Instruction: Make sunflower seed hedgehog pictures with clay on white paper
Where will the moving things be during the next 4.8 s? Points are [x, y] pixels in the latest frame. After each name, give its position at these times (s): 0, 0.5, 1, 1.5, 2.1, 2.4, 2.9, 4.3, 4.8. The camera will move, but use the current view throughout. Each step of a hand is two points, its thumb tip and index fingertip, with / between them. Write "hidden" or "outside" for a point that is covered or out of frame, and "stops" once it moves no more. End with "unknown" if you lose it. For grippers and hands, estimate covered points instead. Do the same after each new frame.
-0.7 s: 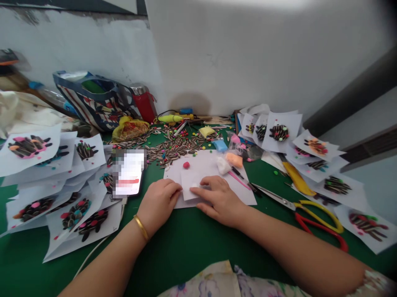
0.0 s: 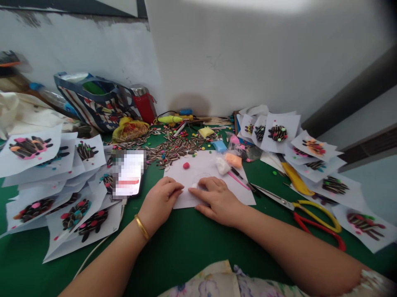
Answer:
packet of white clay: [222, 166] [222, 166] [222, 166] [222, 166] [222, 166] [222, 166] [223, 164] [208, 185] [201, 188]
left hand: [180, 189]/[184, 188] [184, 193]/[193, 186] [186, 196]/[195, 189] [183, 194]/[192, 189] [179, 198]/[195, 193] [181, 192]/[187, 181] [187, 185]/[188, 182] [205, 191]/[205, 179] [204, 189]/[204, 182]
right hand: [199, 206]/[190, 189] [201, 198]/[195, 183] [202, 198]/[196, 184] [203, 196]/[196, 184] [203, 196]/[197, 184] [203, 197]/[197, 184] [220, 172]/[222, 163] [214, 182]/[212, 180] [209, 190]/[208, 188]

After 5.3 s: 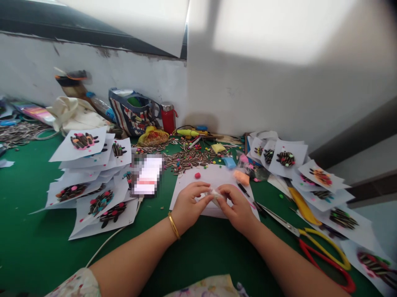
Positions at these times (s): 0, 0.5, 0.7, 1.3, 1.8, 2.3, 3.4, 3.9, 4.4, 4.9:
packet of white clay: [215, 196] [211, 193] [209, 190] [222, 174] [221, 170] stops
packet of orange clay: [242, 177] [242, 177] [242, 177] [242, 177] [238, 172] [240, 168] [216, 196] [216, 199] [215, 204] [219, 203]
left hand: [213, 196]/[213, 190] [213, 198]/[214, 195] [212, 199]/[215, 196] [216, 209]/[224, 204] [223, 237]/[231, 223] [223, 235]/[231, 220] [210, 193]/[206, 196] [212, 196]/[206, 197] [212, 202]/[208, 203] [210, 201]/[212, 197]
right hand: [218, 198]/[218, 196] [217, 200]/[213, 194] [216, 200]/[213, 194] [225, 184]/[221, 177] [239, 176]/[235, 167] [241, 173]/[238, 163] [216, 200]/[211, 184] [214, 203]/[211, 186] [215, 206]/[220, 213] [216, 210]/[213, 200]

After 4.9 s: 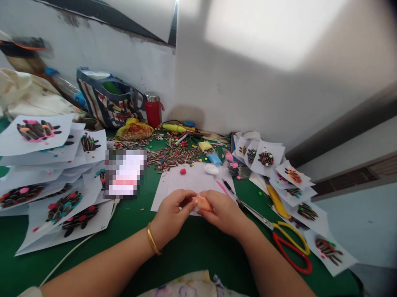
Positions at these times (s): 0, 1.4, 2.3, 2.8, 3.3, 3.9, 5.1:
packet of orange clay: [203, 203] [201, 201] [203, 200] [206, 199] [203, 201] [217, 183] [233, 180]
orange clay lump: hidden hidden [192, 198] [183, 187] [181, 195] [179, 187] hidden
left hand: [194, 203]/[197, 198] [195, 203]/[196, 201] [194, 200]/[193, 200] [188, 189]/[189, 187] [194, 195]/[191, 194] [181, 182]/[187, 177] [175, 181]/[193, 181]
right hand: [200, 211]/[198, 201] [199, 204]/[204, 213] [201, 201]/[207, 210] [200, 202]/[207, 209] [197, 206]/[205, 211] [220, 183]/[218, 181] [191, 213]/[178, 199]

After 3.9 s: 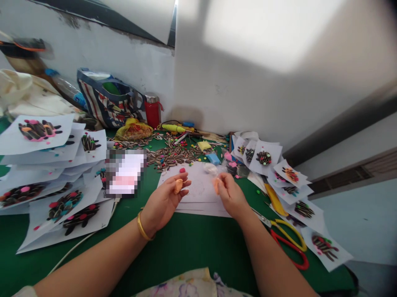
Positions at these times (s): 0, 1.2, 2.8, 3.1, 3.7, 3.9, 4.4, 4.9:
packet of orange clay: [216, 181] [231, 179] stops
orange clay lump: [178, 186] hidden hidden hidden [207, 196] [208, 195] hidden hidden
left hand: [180, 180]/[187, 175] [174, 180]/[192, 179] [184, 185]/[202, 183] [187, 184]/[189, 166] [168, 162]/[158, 149] [188, 174]/[184, 163] [200, 188]/[209, 183] [193, 182]/[215, 181]
right hand: [219, 182]/[217, 179] [190, 210]/[177, 196] [168, 235]/[161, 208] [199, 203]/[192, 186] [204, 199]/[203, 181] [205, 199]/[204, 180] [196, 212]/[195, 180] [197, 219]/[196, 181]

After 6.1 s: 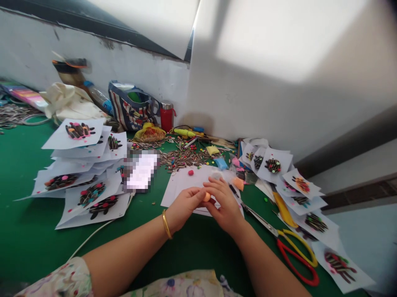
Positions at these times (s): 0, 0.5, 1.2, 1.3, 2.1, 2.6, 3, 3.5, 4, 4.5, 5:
left hand: [209, 191]/[213, 198] [204, 192]/[201, 179] [180, 180]/[173, 165] [180, 183]/[172, 166] [179, 182]/[172, 165] [180, 181]/[174, 165] [183, 190]/[177, 171] [192, 190]/[188, 174] [179, 184]/[171, 168] [181, 184]/[173, 169] [182, 173]/[174, 161]

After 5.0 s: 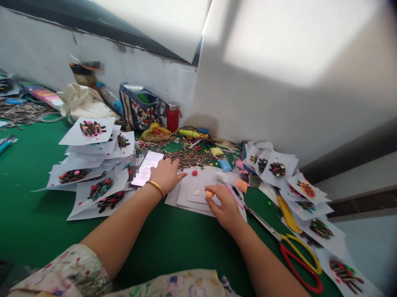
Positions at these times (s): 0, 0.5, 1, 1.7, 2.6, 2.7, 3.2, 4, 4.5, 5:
left hand: [186, 172]/[179, 160] [212, 194]/[212, 191] [213, 197]/[213, 197] [211, 197]/[209, 201] [209, 198]/[212, 189] [209, 197]/[212, 191] [207, 198]/[211, 186] [209, 199]/[212, 197] [208, 199]/[210, 196] [186, 177]/[179, 160]
right hand: [210, 199]/[205, 189] [208, 199]/[206, 191] [208, 199]/[206, 192] [204, 205]/[205, 189] [208, 199]/[206, 198] [208, 199]/[205, 197] [208, 198]/[204, 197] [204, 203]/[199, 195] [206, 200]/[202, 197] [208, 197]/[203, 194]

